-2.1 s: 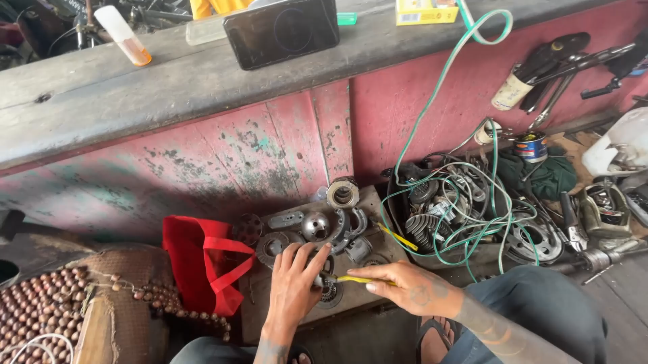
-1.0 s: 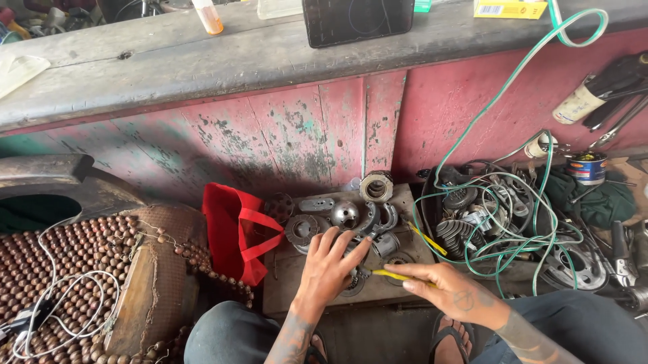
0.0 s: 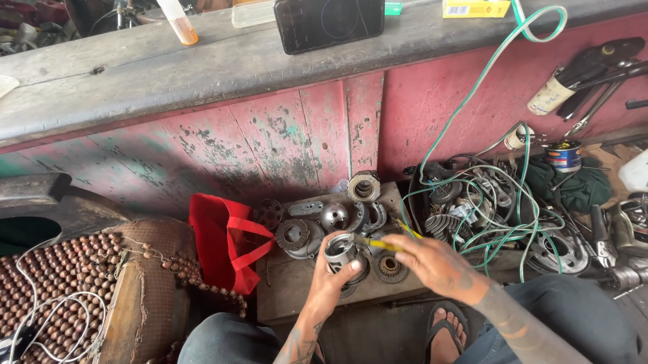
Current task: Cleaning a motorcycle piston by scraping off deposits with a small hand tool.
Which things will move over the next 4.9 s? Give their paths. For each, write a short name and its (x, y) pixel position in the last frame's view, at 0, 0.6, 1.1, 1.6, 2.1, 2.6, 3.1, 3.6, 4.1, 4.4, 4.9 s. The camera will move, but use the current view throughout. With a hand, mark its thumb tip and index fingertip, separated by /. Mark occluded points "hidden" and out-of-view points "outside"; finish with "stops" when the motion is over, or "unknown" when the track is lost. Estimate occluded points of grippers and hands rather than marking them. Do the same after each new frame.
silver metal piston: (342, 254) (349, 265) (349, 265) (344, 263) (344, 264) (343, 267) (347, 265) (349, 257) (343, 257) (341, 256) (338, 257)
yellow-handled wire brush: (388, 246) (388, 243) (387, 256) (384, 254) (382, 255) (380, 259) (381, 262) (375, 268) (374, 258) (376, 250) (370, 265)
left hand: (359, 262)/(349, 236) (327, 246)/(350, 239) (325, 242)/(360, 241) (317, 242)/(353, 242) (318, 243)/(349, 242) (321, 245)/(344, 247) (324, 246)/(352, 252) (326, 242)/(360, 247) (320, 242)/(352, 245) (317, 241)/(349, 244) (314, 242)/(348, 246)
right hand: (397, 256)/(383, 241) (399, 250)/(384, 235) (395, 258)/(382, 249) (392, 254)/(380, 243) (389, 258)/(380, 244) (387, 262)/(380, 250) (385, 264)/(379, 253) (382, 270)/(370, 259) (383, 259)/(371, 247) (386, 254)/(375, 240) (379, 267)/(369, 257)

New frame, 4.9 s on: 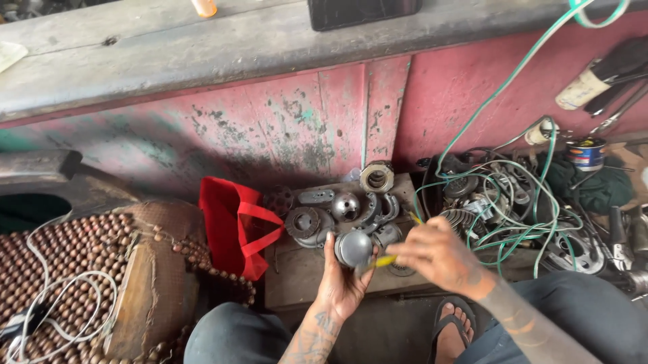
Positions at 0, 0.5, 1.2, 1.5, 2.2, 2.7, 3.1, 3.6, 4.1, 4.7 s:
silver metal piston: (353, 249) (360, 254) (363, 250) (368, 252) (373, 256) (375, 257) stops
yellow-handled wire brush: (388, 260) (389, 263) (395, 254) (392, 262) (405, 241) (403, 246) (404, 251) (405, 245) (407, 240) (406, 245)
left hand: (330, 233)/(364, 238) (337, 235)/(370, 244) (341, 237)/(368, 243) (347, 238)/(374, 246) (353, 240)/(385, 250) (356, 242)/(386, 252) stops
right hand: (397, 262)/(387, 251) (397, 266)/(386, 254) (403, 255)/(393, 245) (399, 264)/(388, 254) (416, 244)/(403, 232) (412, 250)/(399, 237) (412, 255)/(399, 241) (414, 250)/(402, 237) (420, 243)/(410, 231) (415, 250)/(407, 239)

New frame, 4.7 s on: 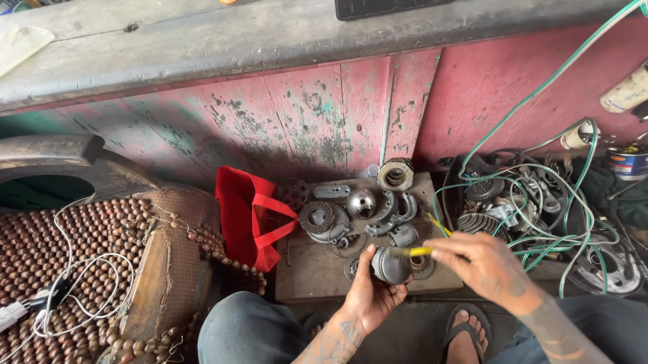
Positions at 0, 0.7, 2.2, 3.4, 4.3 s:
yellow-handled wire brush: (424, 251) (421, 260) (429, 259) (438, 250) (437, 257)
left hand: (373, 244)/(403, 260) (376, 245)/(407, 263) (382, 255)/(404, 270) (371, 253)/(390, 266) (375, 255)/(394, 270)
right hand: (434, 256)/(426, 244) (430, 262)/(418, 253) (435, 257)/(433, 257) (440, 252)/(445, 248) (441, 255)/(445, 252)

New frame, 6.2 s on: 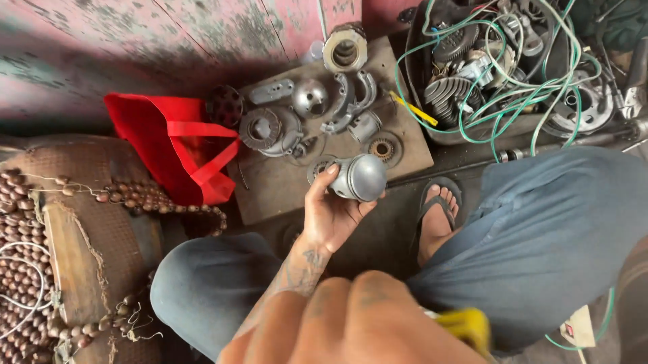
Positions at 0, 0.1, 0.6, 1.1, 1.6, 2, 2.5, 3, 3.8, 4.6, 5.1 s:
silver metal piston: (359, 178) (356, 180) (353, 180) (346, 184) (322, 179) (339, 184) (347, 192) (348, 185) (363, 190) (335, 223) (348, 212)
yellow-handled wire brush: (461, 326) (400, 317) (328, 344) (290, 358) (352, 161) (365, 177) (380, 183) (391, 163) (399, 167) (387, 178) (396, 193)
left hand: (335, 165)/(357, 168) (331, 166)/(353, 170) (329, 168)/(349, 173) (319, 174)/(348, 168) (295, 166)/(323, 165) (320, 170)/(336, 176) (328, 174)/(348, 189) (329, 169)/(349, 182) (351, 174)/(364, 178) (323, 218)/(327, 208) (341, 216)/(345, 197)
right hand: (182, 328)/(203, 311) (166, 347)/(189, 320) unknown

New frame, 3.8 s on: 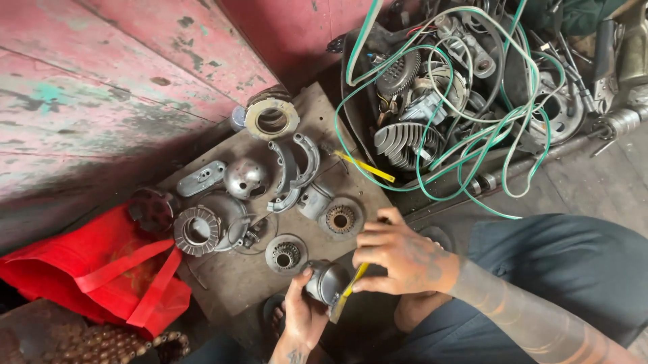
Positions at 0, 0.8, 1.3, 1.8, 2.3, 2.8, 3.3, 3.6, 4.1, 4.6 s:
silver metal piston: (326, 282) (308, 309) (317, 303) (315, 305) (306, 320) (318, 331) (275, 332) (277, 341) (272, 332) (281, 345)
yellow-handled wire brush: (353, 282) (340, 306) (353, 331) (348, 340) (358, 359) outside outside outside (318, 363) outside
left hand: (308, 268)/(326, 263) (293, 311)/(296, 290) (309, 317)/(311, 281) (300, 307)/(317, 283) (281, 330)/(307, 297) (294, 352)/(305, 312) (274, 353)/(259, 312) outside/(265, 317) (263, 348)/(259, 318) (267, 361)/(272, 324)
right hand: (350, 293)/(364, 270) (339, 319)/(346, 290) (351, 353)/(364, 316) (339, 354)/(363, 324) outside/(380, 348) outside outside outside outside/(327, 359) outside

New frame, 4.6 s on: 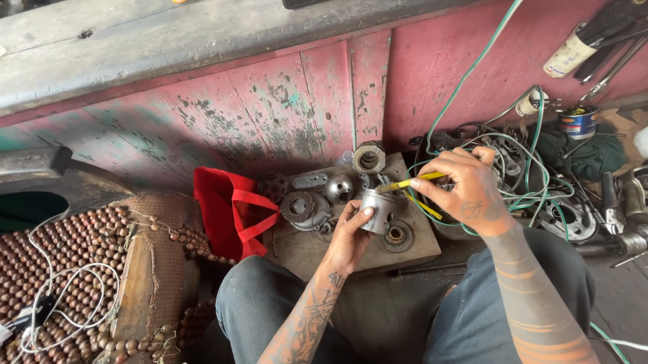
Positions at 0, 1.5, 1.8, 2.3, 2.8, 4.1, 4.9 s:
silver metal piston: (377, 211) (373, 208) (374, 209) (377, 210) (375, 212) (364, 218) (364, 220)
yellow-handled wire brush: (415, 181) (416, 181) (411, 182) (406, 184) (397, 192) (398, 190) (382, 211)
left hand: (372, 208)/(372, 205) (358, 205)/(364, 207) (359, 204)/(366, 206) (364, 209)/(368, 209) (363, 209)/(365, 213) (352, 204)/(364, 210) (351, 209)/(366, 211)
right hand: (407, 180)/(421, 184) (410, 181)/(421, 185) (406, 182)/(414, 186) (401, 183)/(408, 186) (394, 192)/(404, 197) (392, 190)/(401, 193) (374, 214)/(384, 213)

